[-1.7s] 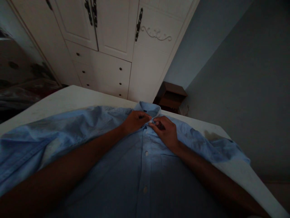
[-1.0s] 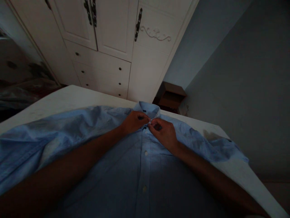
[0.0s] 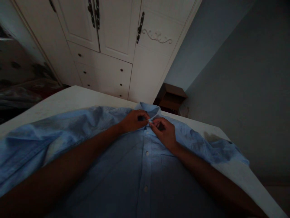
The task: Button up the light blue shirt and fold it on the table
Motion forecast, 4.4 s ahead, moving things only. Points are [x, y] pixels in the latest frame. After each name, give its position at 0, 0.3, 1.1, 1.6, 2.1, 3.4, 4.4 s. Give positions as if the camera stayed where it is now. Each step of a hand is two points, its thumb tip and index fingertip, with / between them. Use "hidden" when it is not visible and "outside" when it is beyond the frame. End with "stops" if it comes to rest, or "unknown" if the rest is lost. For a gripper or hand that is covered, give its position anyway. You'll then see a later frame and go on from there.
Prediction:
left hand: [148, 121]/[150, 121] [147, 122]/[148, 122] [146, 125]/[148, 126] [148, 125]/[147, 125] [148, 123]/[148, 125] [145, 123]/[149, 122] [143, 113]/[142, 113]
right hand: [151, 124]/[153, 123] [149, 126]/[150, 116] [148, 125]/[149, 125] [151, 125]/[150, 126] [149, 126]/[149, 126] [151, 127]/[150, 125] [154, 116]/[157, 121]

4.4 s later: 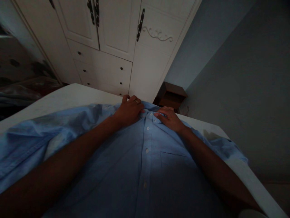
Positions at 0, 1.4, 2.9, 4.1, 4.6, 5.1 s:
light blue button-up shirt: [146, 159] [146, 158] [143, 159] [140, 158] stops
left hand: [143, 111]/[142, 111] [140, 103]/[136, 105] [145, 114]/[148, 110] [106, 105]/[103, 97] [101, 107]/[97, 106] [106, 99]/[102, 102]
right hand: [154, 114]/[156, 119] [158, 111]/[157, 114] [151, 113]/[150, 110] [174, 121]/[176, 114] [171, 118]/[170, 114] [169, 111]/[168, 113]

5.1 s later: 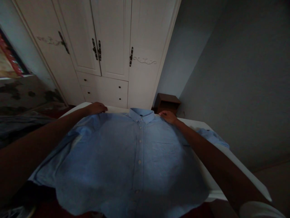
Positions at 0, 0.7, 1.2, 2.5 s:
left hand: [109, 110]/[106, 112] [130, 111]/[128, 110] [122, 113]/[119, 114] [127, 112]/[127, 112]
right hand: [159, 114]/[158, 116] [151, 112]/[152, 114] [156, 119]/[156, 119] [155, 115]/[153, 117]

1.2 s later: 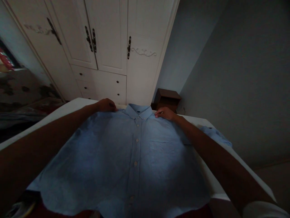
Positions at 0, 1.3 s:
left hand: [118, 110]/[115, 110] [124, 108]/[124, 109]

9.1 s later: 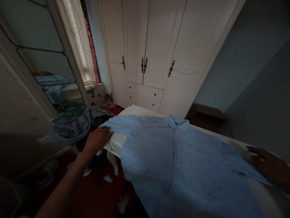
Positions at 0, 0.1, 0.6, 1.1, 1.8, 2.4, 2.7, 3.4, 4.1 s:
light blue button-up shirt: [177, 159] [177, 158] [176, 153] [178, 155] [177, 158] [165, 154] [164, 153] [167, 152] [167, 151]
left hand: [112, 131]/[110, 128] [111, 133]/[110, 129] [108, 135]/[110, 129] [108, 134]/[110, 132] [123, 129]/[121, 124] [203, 148]/[203, 138] [226, 161]/[221, 149] [221, 161]/[210, 142] [275, 198]/[269, 196]

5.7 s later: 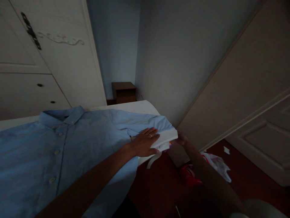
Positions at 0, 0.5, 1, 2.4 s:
light blue button-up shirt: [57, 166] [61, 161] [59, 161] [59, 165]
left hand: [159, 153]/[160, 136] [158, 151]/[159, 135] [148, 129]/[141, 121] [126, 126]/[121, 119]
right hand: [172, 131]/[172, 131] [198, 114]/[202, 112] [196, 123]/[197, 122] [199, 78]/[201, 80]

